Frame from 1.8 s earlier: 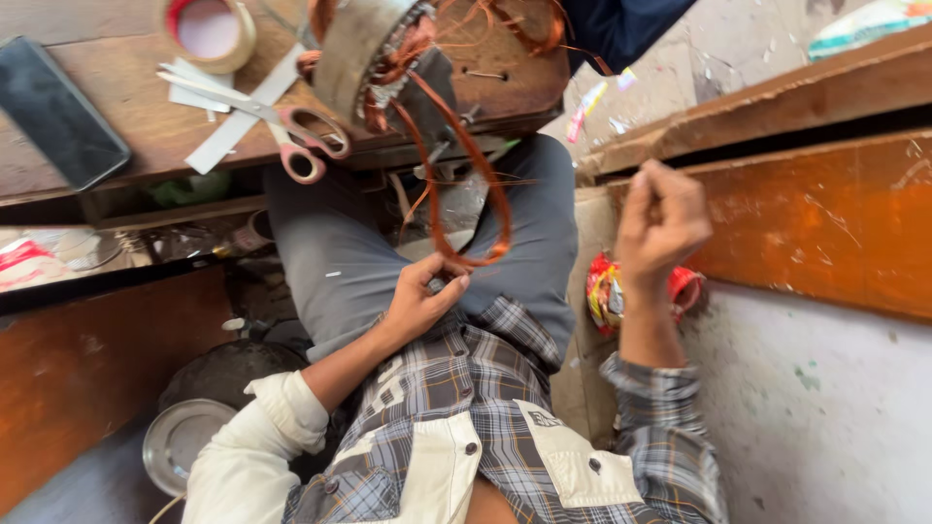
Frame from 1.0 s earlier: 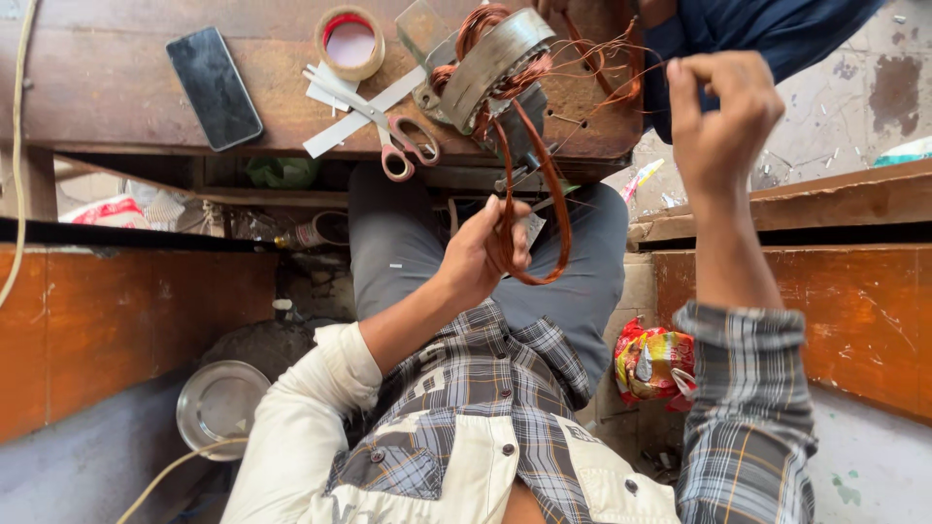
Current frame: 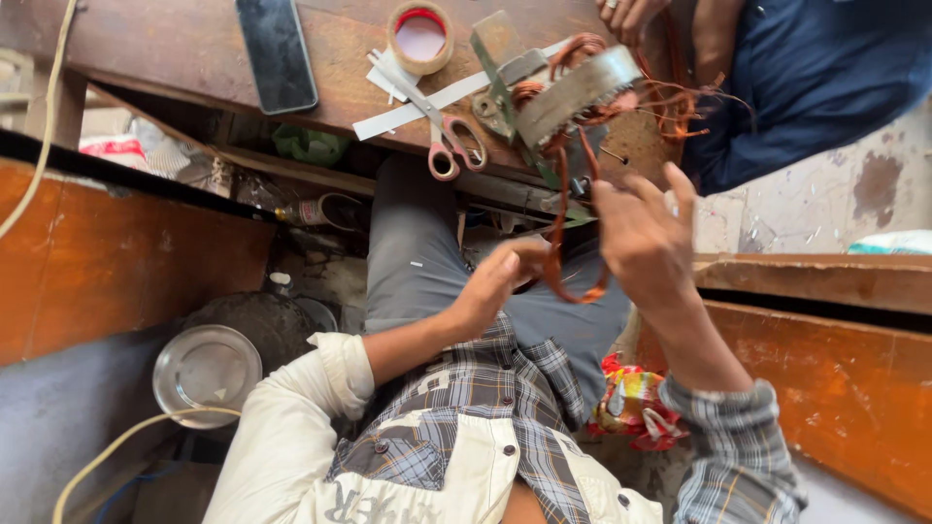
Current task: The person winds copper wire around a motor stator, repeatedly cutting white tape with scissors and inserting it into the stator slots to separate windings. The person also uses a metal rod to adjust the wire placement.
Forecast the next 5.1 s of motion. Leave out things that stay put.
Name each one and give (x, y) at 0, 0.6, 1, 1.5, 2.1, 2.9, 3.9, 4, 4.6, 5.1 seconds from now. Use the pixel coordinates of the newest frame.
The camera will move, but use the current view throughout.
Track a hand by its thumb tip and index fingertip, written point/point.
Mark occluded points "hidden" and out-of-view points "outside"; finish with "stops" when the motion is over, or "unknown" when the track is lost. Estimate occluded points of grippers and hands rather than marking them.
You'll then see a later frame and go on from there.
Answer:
copper wire coil: (574, 240) (527, 257) (516, 244) (534, 251) (583, 225) (563, 250) (547, 208) (545, 209) (525, 202) (544, 198)
left hand: (510, 258)/(539, 251) (519, 156)/(520, 115) (522, 150)/(519, 99) (523, 117)/(538, 97) (490, 170)/(499, 171) (533, 317)/(531, 298) (491, 201)/(496, 231) (499, 200)/(506, 234) (512, 145)/(573, 84) (533, 107)/(535, 107)
right hand: (609, 203)/(604, 177) (519, 169)/(544, 156) (526, 166)/(545, 155) (538, 162)/(558, 165) (622, 186)/(640, 168) (553, 203)/(557, 180) (550, 200)/(576, 178) (548, 199)/(570, 181) (562, 167)/(572, 129) (552, 176)/(571, 147)

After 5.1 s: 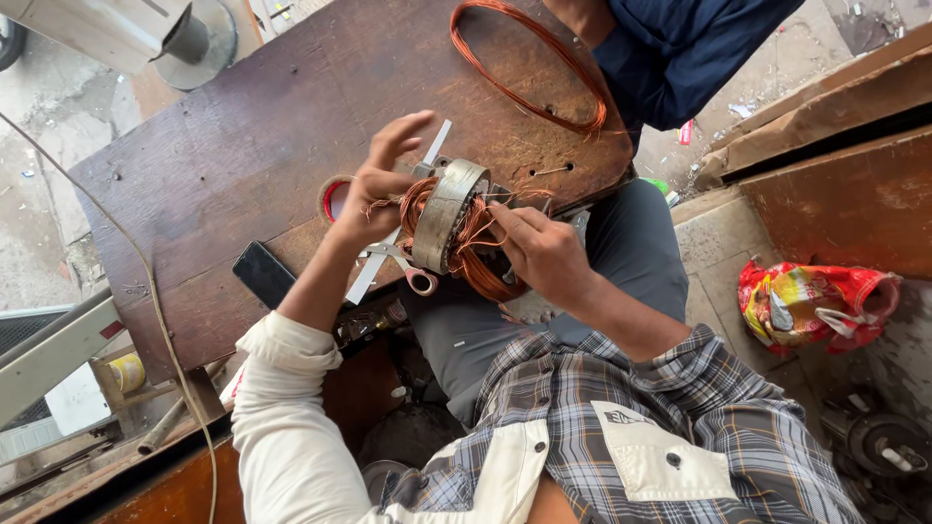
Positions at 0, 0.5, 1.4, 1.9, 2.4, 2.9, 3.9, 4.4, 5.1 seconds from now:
copper wire coil: (485, 265) (475, 268) (462, 277) (455, 268) (457, 268) (461, 271) (458, 266) (463, 263) (466, 248)
left hand: (440, 197)/(442, 196) (451, 212)/(458, 192) (434, 219)/(443, 183) (428, 229)/(442, 183) (434, 225)/(449, 179) (441, 220)/(453, 183) (428, 204)/(425, 188) (420, 201)/(408, 196) (395, 209)/(396, 201)
right hand: (497, 232)/(493, 203) (483, 222)/(483, 206) (482, 223)/(470, 204) (470, 217)/(470, 197) (476, 217)/(468, 199) (475, 227)/(469, 209) (474, 237)/(465, 224) (471, 238)/(484, 208) (484, 280)/(488, 228)

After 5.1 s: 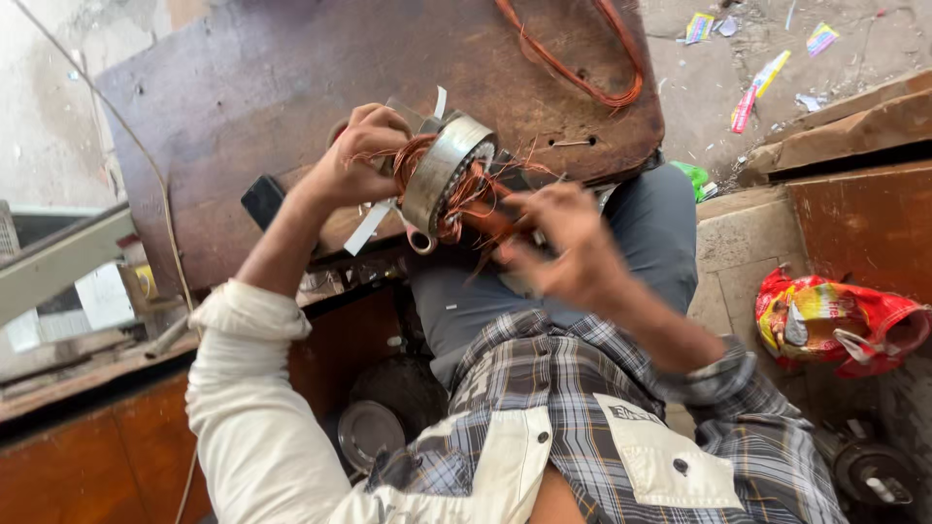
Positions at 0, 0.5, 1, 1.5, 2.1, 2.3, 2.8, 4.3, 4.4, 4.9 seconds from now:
copper wire coil: (488, 215) (460, 193) (503, 211) (503, 202) (475, 187) (478, 185) (485, 190) (510, 190) (514, 200) (509, 214)
left hand: (416, 163)/(418, 154) (424, 190)/(419, 195) (438, 190)/(452, 150) (435, 192)/(455, 161) (437, 192)/(447, 165) (441, 183)/(453, 157) (435, 185)/(450, 155) (433, 198)/(441, 169) (433, 198)/(441, 165) (425, 179)/(434, 157)
right hand: (501, 252)/(514, 197) (474, 213)/(472, 193) (508, 250)/(494, 225) (523, 230)/(509, 209) (469, 215)/(470, 205) (473, 216)/(474, 203) (475, 224)/(480, 212) (482, 218)/(488, 215) (491, 232)/(497, 223) (524, 257)/(522, 249)

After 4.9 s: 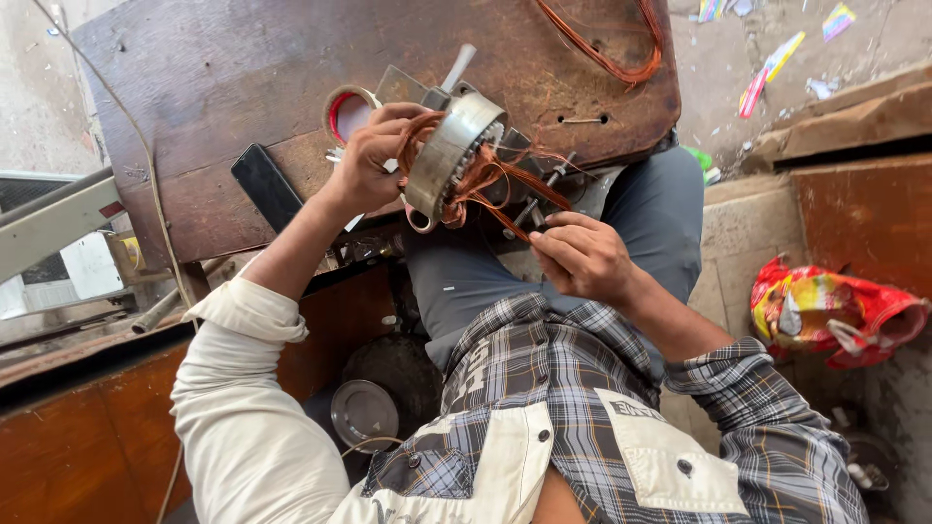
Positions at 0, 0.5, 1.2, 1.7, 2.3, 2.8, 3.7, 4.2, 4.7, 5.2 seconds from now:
copper wire coil: (521, 201) (491, 236) stops
pink-handled scissors: (409, 208) (409, 208) (436, 271) (412, 289) (385, 271) (400, 260) (364, 206) (310, 197) stops
long white insulation strip: (457, 70) (457, 70) (391, 165) (375, 183) (363, 194) (341, 200) (307, 197) stops
small white insulation piece: hidden hidden hidden hidden hidden (368, 243) (375, 243) (375, 253) (427, 304) (435, 247)
left hand: (433, 158)/(444, 135) (323, 233)/(324, 232) (371, 225)/(367, 212) (365, 234)/(364, 223) (362, 236)/(362, 225) (358, 238)/(358, 224) (358, 240)/(362, 228) (384, 256)/(383, 247) (402, 295)/(396, 293) (378, 233)/(348, 148)
right hand: (534, 245)/(533, 237) (426, 298)/(412, 287) (458, 307)/(448, 250) (436, 317)/(430, 273) (412, 295)/(408, 249) (437, 293)/(425, 243) (422, 218)/(398, 177) (385, 277)/(367, 246) (441, 296)/(437, 287) (443, 219)/(448, 211)

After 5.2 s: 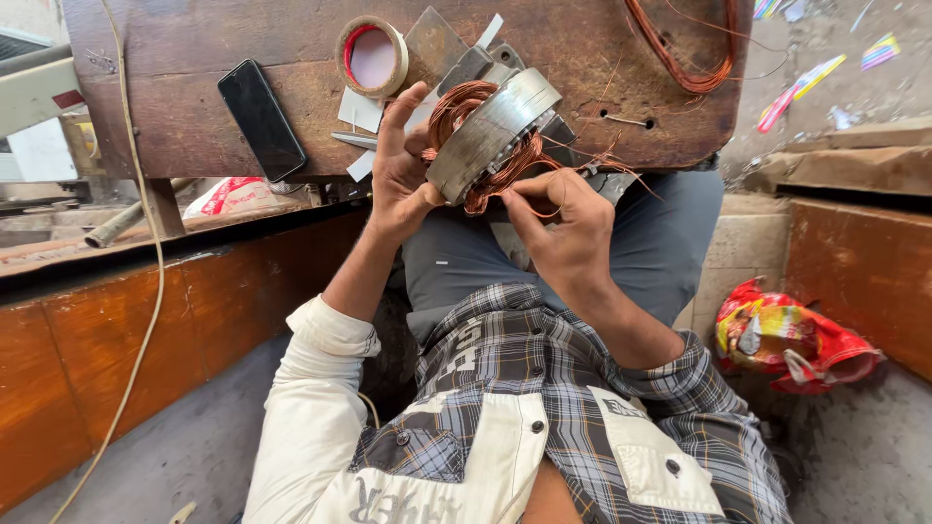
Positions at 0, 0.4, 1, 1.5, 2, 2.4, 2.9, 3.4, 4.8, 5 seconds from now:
pink-handled scissors: (361, 141) (361, 141) (361, 141) (410, 148) (426, 184) (413, 230) (411, 225) (415, 238) (419, 170) (419, 170)
long white insulation strip: (366, 162) (366, 162) (366, 162) (366, 162) (375, 143) (367, 156) (383, 153) (395, 148) (415, 188) (415, 188)
small white insulation piece: (498, 224) (509, 182) hidden hidden hidden hidden hidden hidden hidden hidden
small white insulation piece: hidden hidden hidden hidden hidden hidden hidden (385, 178) (582, 174) (567, 159)
left hand: (438, 194)/(410, 86) (441, 191)/(408, 82) (440, 176)/(407, 85) (331, 163)/(335, 164) (380, 171)/(378, 167) (380, 176)/(378, 160) (379, 176)/(379, 158) (378, 182)/(377, 158) (402, 118)/(414, 113) (504, 79)/(514, 41)
right hand: (508, 192)/(516, 186) (514, 211)/(514, 181) (510, 213)/(496, 174) (452, 217)/(433, 179) (458, 231)/(456, 167) (436, 264)/(435, 208) (431, 260)/(433, 206) (442, 274)/(431, 204) (578, 198)/(595, 188) (567, 169)/(577, 161)

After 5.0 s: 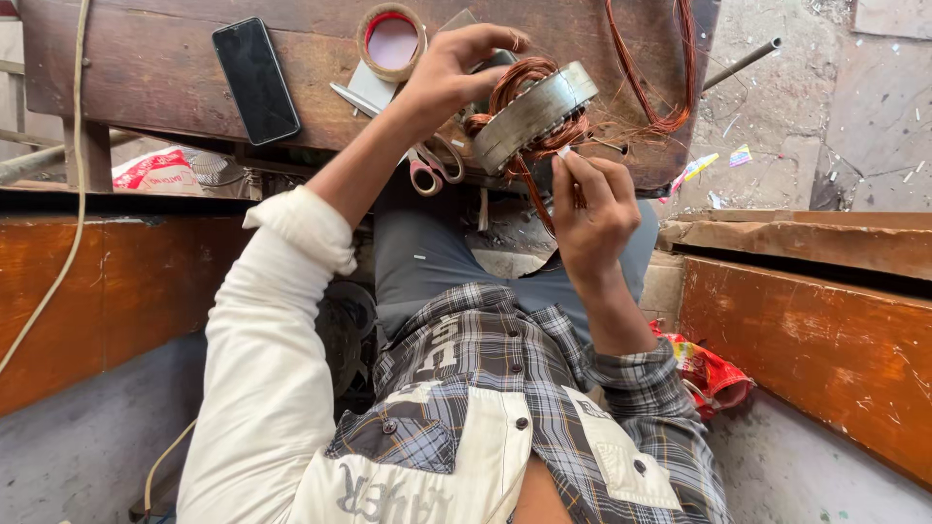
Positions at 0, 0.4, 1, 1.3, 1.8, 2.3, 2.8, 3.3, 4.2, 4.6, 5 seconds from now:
copper wire coil: (536, 194) (536, 194) (536, 194) (527, 173) (524, 196) (547, 179) (539, 177) (537, 167) (554, 185) (551, 193) (561, 194)
left hand: (509, 75)/(520, 44) (533, 108)/(556, 73) (504, 100)/(525, 71) (499, 112)/(514, 77) (488, 113)/(507, 77) (466, 127)/(497, 75) (484, 102)/(506, 76) (476, 145)/(498, 91) (562, 288)/(560, 247) (493, 304)/(499, 291) (399, 218)/(408, 206)
right hand: (562, 160)/(572, 154) (563, 149)/(567, 148) (554, 131)/(560, 125) (531, 162)/(530, 152) (529, 172)/(518, 152) (504, 218)/(524, 185) (530, 227)/(540, 202) (490, 221)/(524, 157) (649, 207)/(611, 181) (595, 239)/(593, 209) (603, 222)/(607, 202)

